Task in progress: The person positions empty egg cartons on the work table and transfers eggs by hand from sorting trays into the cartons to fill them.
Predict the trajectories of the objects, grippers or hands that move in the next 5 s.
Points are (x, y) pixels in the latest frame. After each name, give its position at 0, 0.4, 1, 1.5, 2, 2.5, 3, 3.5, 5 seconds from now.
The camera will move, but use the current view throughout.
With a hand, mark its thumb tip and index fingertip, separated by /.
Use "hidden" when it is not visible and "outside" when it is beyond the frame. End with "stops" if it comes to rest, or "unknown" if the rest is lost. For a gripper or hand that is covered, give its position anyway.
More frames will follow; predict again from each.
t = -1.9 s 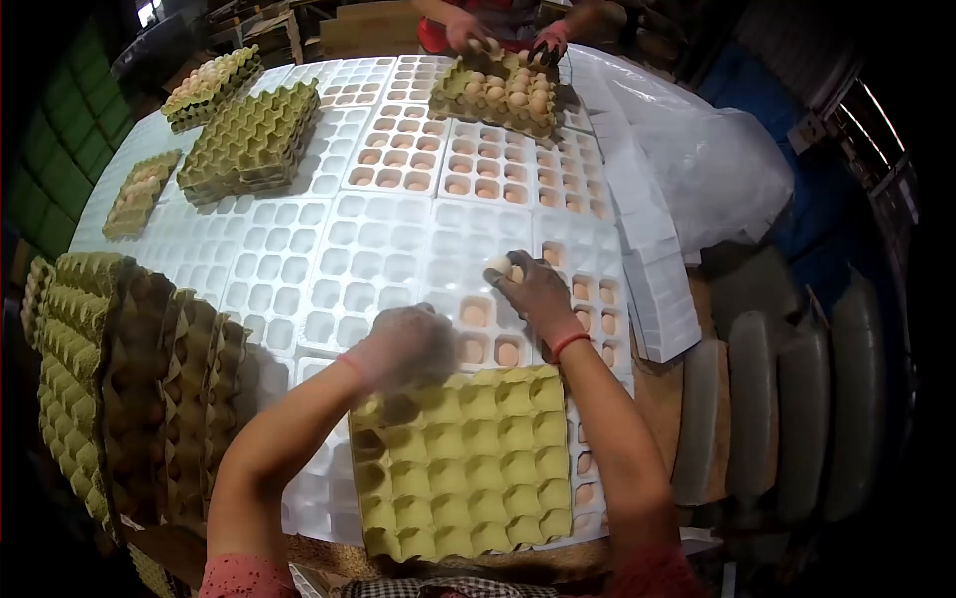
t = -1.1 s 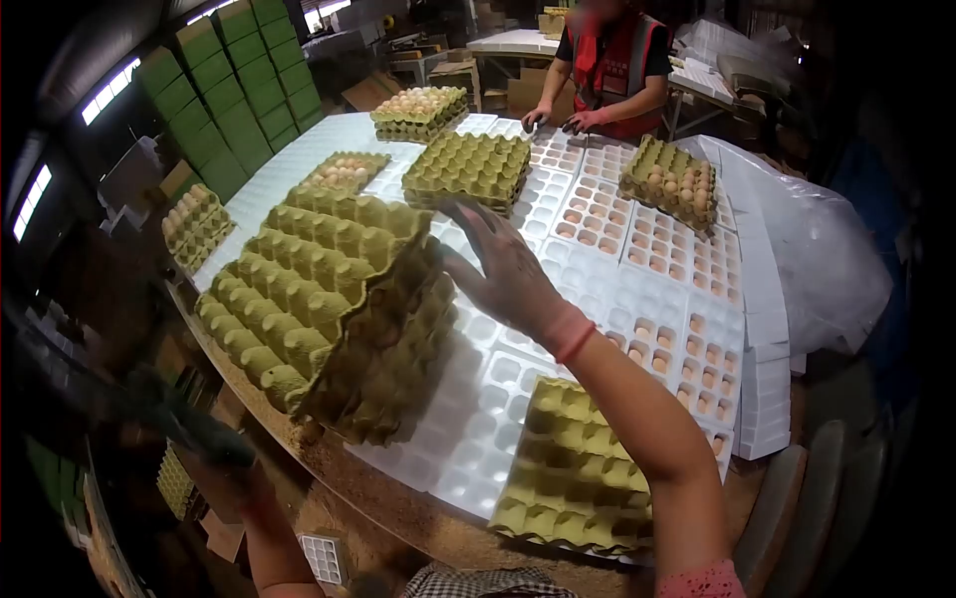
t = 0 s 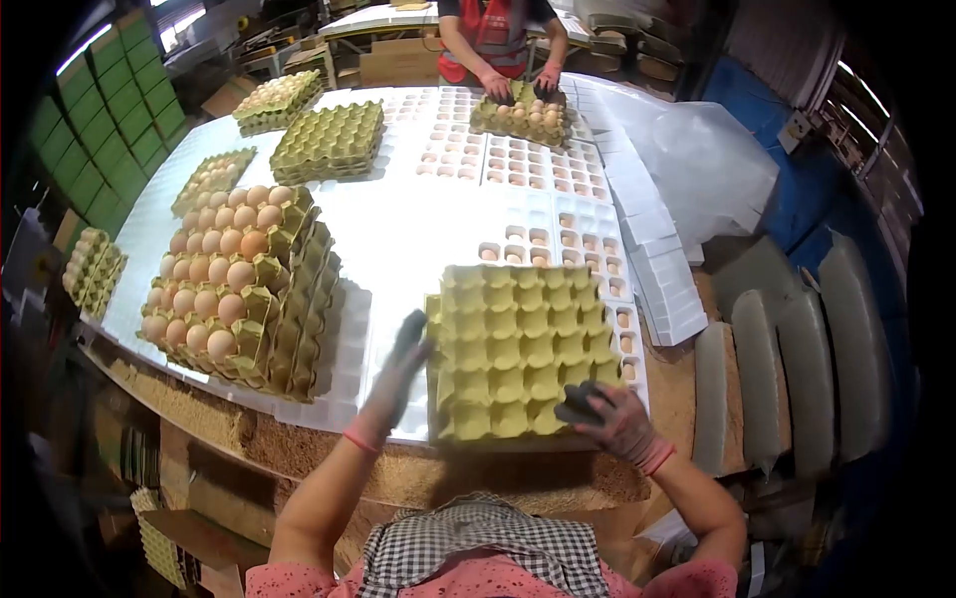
empty yellow-green egg tray: (526, 351) (539, 326) (537, 363) (521, 355) (475, 361) (475, 361) hidden hidden hidden
yellow-green pulp egg tray: (224, 277) (224, 277) (224, 277) (224, 277) (224, 277) (222, 280) (400, 298) (471, 363) (471, 363)
white egg: hidden hidden hidden (166, 267) (166, 267) (165, 268) (344, 213) (463, 298) (463, 298)
dark brown egg: hidden hidden hidden hidden hidden (243, 245) (442, 363) (483, 418) (483, 418)
left hand: (425, 338)/(417, 313) (452, 386)/(414, 340) (494, 281)/(500, 270) (441, 364)/(415, 340) (278, 359)/(216, 306) (182, 357)/(180, 336) (278, 353)/(290, 319) (379, 351)/(356, 305) (506, 201)/(500, 192)
right hand: (585, 426)/(567, 424) (571, 442)/(568, 429) (639, 332)/(628, 324) (599, 381)/(592, 368) (533, 348)/(557, 303) (223, 196)/(247, 192) (490, 248)/(501, 227) (568, 404)/(579, 369) (520, 209)/(530, 201)

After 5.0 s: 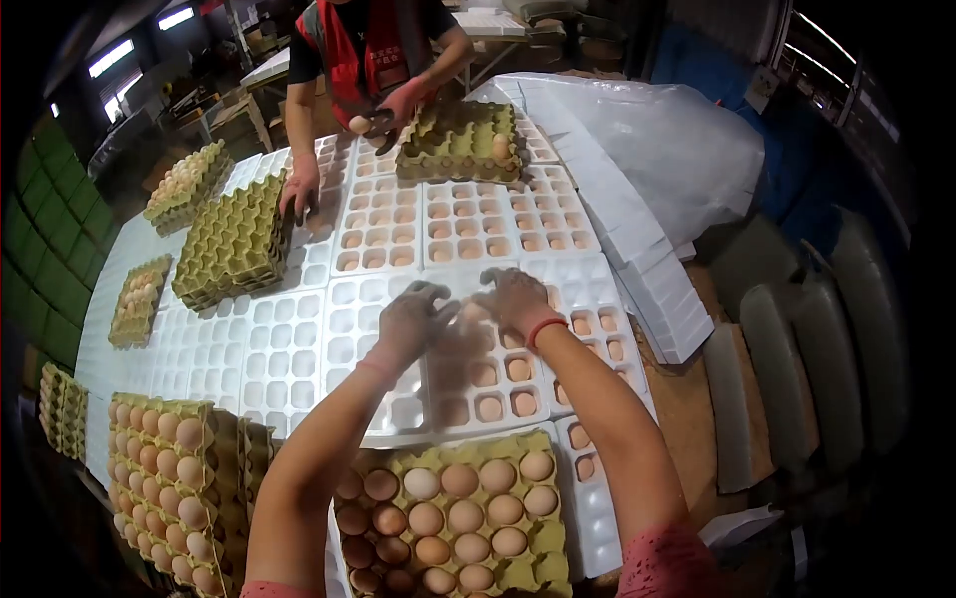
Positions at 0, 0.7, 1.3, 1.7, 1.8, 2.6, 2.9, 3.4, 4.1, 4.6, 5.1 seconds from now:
white egg: (421, 483) (421, 483) (421, 483) (421, 483) (421, 483) (421, 483) (429, 474) hidden hidden (631, 331) (626, 329)
light brown egg: (508, 541) (508, 541) (508, 541) (508, 541) (508, 541) (508, 541) (508, 541) (518, 533) (574, 301) hidden hidden
brown egg: hidden hidden hidden (380, 484) (380, 484) (380, 484) (380, 484) (328, 476) (475, 398) hidden hidden
light brown egg: hidden (542, 506) (505, 505) (478, 310) (447, 269) hidden hidden hidden hidden hidden hidden
left hand: (455, 310)/(446, 294) (465, 469)/(472, 419) (450, 495)/(469, 456) (414, 371)/(417, 341) (402, 304)/(394, 303) (385, 332)/(369, 297) (345, 475)/(326, 427) (322, 494)/(317, 467) (476, 419)/(471, 379) (581, 270)/(576, 257) (601, 291)/(584, 263)
right hand: (480, 301)/(491, 283) (544, 481)/(537, 448) (516, 512)/(511, 489) (482, 330)/(493, 306) (445, 280)/(463, 260) (451, 367)/(447, 332) (438, 506)/(423, 464) (527, 571)/(517, 522) (586, 312)/(593, 286) (641, 297)/(636, 284) (639, 298)/(629, 284)

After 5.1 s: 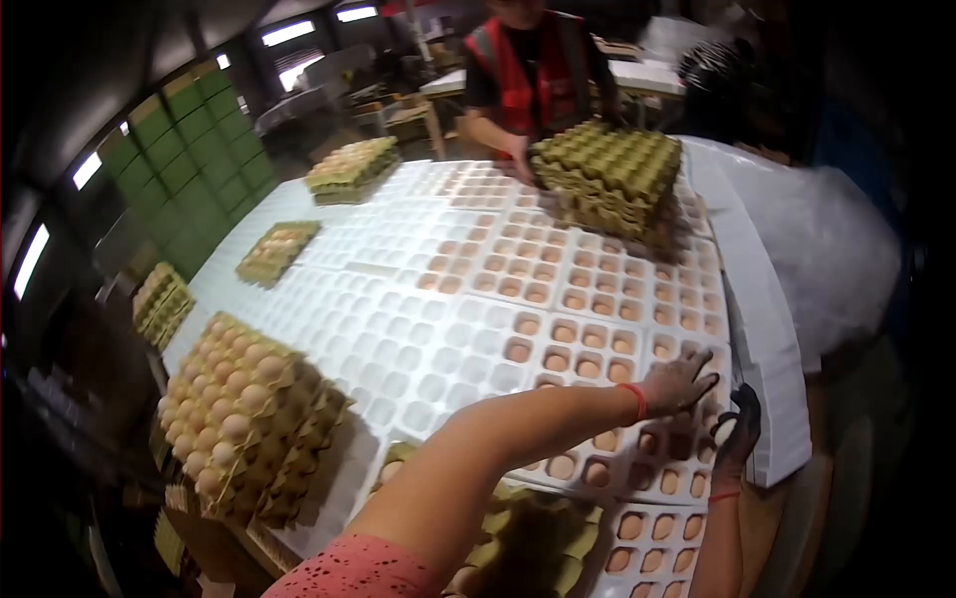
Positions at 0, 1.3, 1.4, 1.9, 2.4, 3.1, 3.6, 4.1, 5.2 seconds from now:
brown egg: hidden hidden hidden hidden hidden hidden (381, 473) (381, 473) (356, 434)
brown egg: hidden hidden hidden hidden hidden hidden (421, 519) (420, 518) (430, 429)
left hand: (712, 383)/(705, 349) (249, 256)/(252, 256) (249, 252)/(258, 254) (142, 241)/(164, 221) outside (399, 595)/(418, 589) (440, 388)/(436, 378) (361, 433)/(368, 402) (354, 449)/(352, 411)
right hand: (747, 402)/(743, 385) (218, 447)/(267, 446) (218, 444)/(268, 443) (257, 500)/(274, 482) outside (460, 597)/(467, 563) (467, 406)/(479, 396) (393, 528)/(393, 502) (387, 452)/(414, 407)

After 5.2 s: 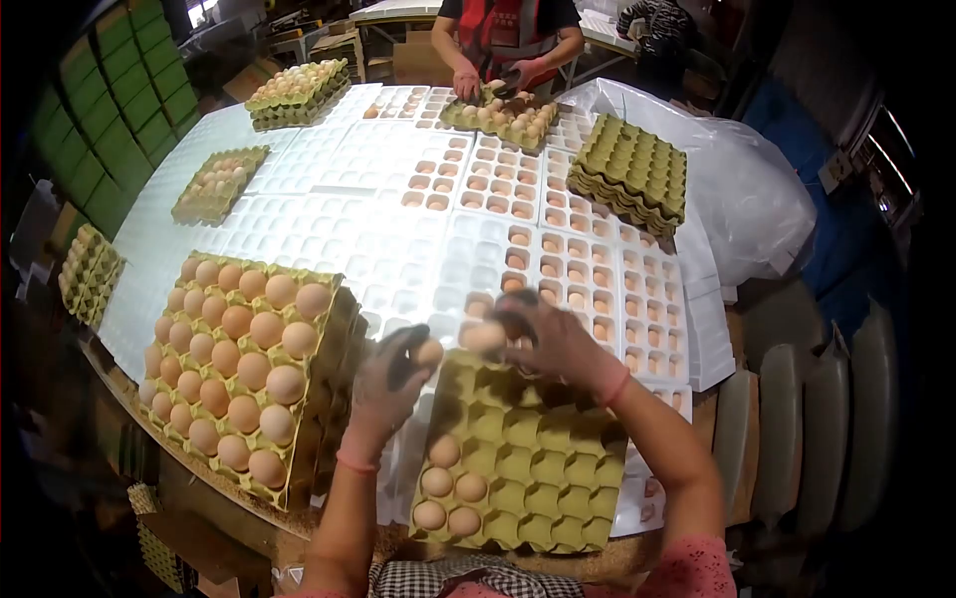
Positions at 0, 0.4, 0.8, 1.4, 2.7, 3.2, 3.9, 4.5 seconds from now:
empty yellow-green egg tray stack: hidden hidden hidden hidden hidden hidden (525, 471) (540, 272)
yellow-green pulp egg tray: (520, 453) (520, 453) (520, 453) (520, 453) (520, 453) (520, 453) (524, 460) (539, 239)
brown egg: (471, 487) (471, 487) (471, 487) (471, 488) (516, 234) hidden hidden hidden
brown egg: (465, 522) (465, 522) (465, 522) (465, 522) (502, 211) hidden hidden hidden
left hand: (426, 371)/(420, 330) (446, 283)/(449, 265) (406, 353)/(410, 332) (426, 500)/(442, 475) (443, 226)/(438, 208) (468, 311)/(465, 302) (428, 502)/(419, 469) (322, 570)/(253, 483)
right hand: (486, 359)/(492, 312) (464, 232)/(478, 229) (456, 291)/(460, 273) (470, 507)/(486, 481) (505, 205)/(500, 205) (412, 221)/(414, 208) (599, 528)/(611, 497) (609, 291)/(614, 270)

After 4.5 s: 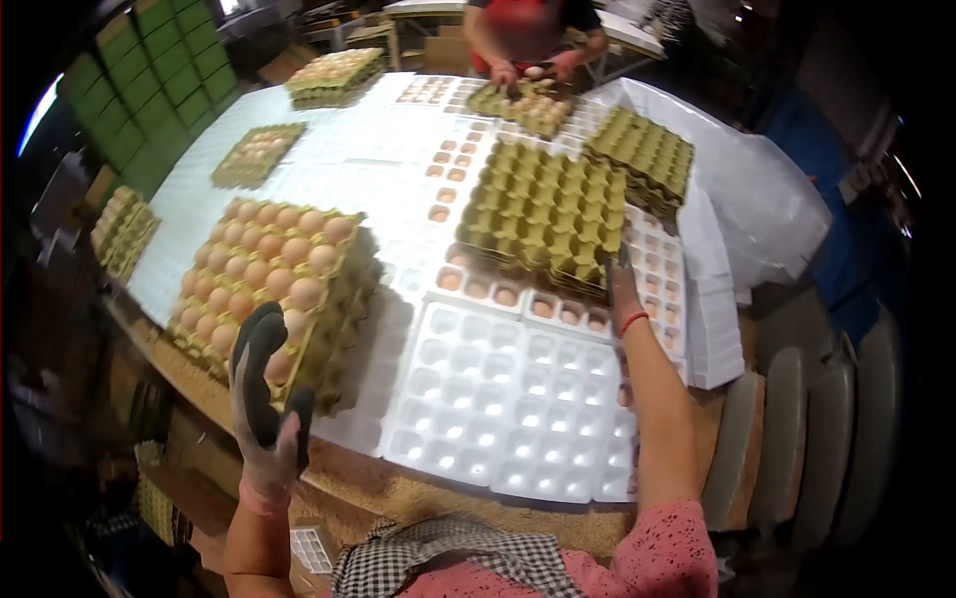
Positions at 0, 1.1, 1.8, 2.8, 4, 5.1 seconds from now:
left hand: (300, 402)/(267, 322) (397, 467)/(418, 440) (236, 374)/(239, 345) (266, 323)/(299, 276) (321, 178)/(332, 146) (264, 211)/(283, 185)
right hand: (604, 254)/(612, 238) (629, 440)/(654, 447) (271, 376)/(253, 338) (475, 342)/(510, 313) (331, 230)/(334, 181) (454, 305)/(492, 277)

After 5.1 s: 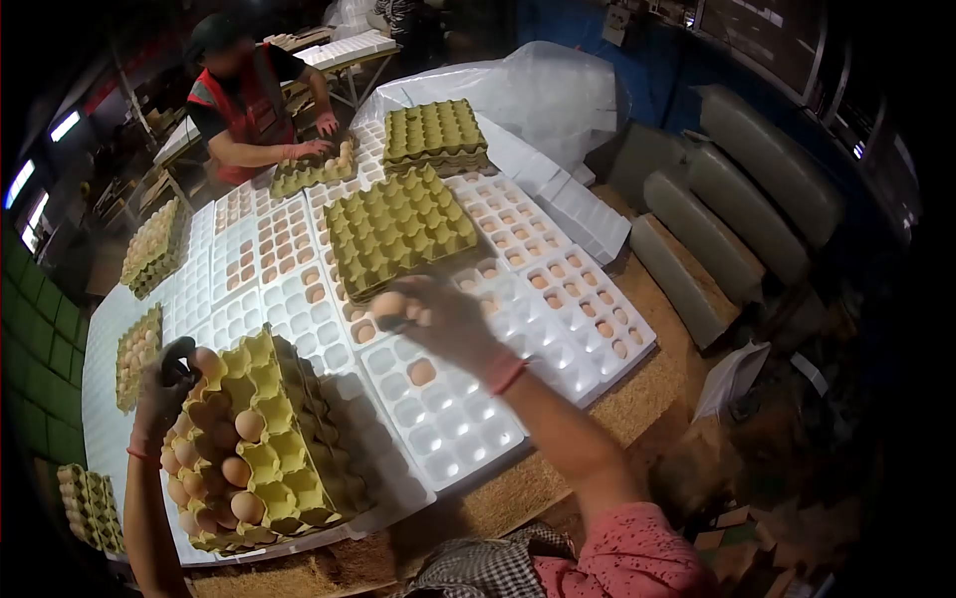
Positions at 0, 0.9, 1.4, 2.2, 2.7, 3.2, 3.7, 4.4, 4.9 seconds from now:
brown egg: hidden hidden hidden (199, 451) (401, 390) (449, 362) hidden hidden hidden
brown egg: hidden hidden hidden hidden hidden (245, 508) (245, 508) (229, 516) (342, 425)
left hand: (193, 377)/(192, 345) (425, 334)/(410, 304) (190, 425)/(187, 410) (193, 412)/(184, 362) (197, 533)/(196, 469) (424, 422)/(417, 405) (472, 464)/(459, 429) (221, 533)/(208, 507) (195, 509)/(177, 505)
right hand: (386, 328)/(395, 286) (496, 302)/(505, 283) (214, 424)/(205, 403) (201, 442)/(190, 403) (404, 416)/(415, 359) (448, 370)/(445, 355) (437, 394)/(428, 371) (222, 514)/(204, 476) (202, 450)/(203, 424)

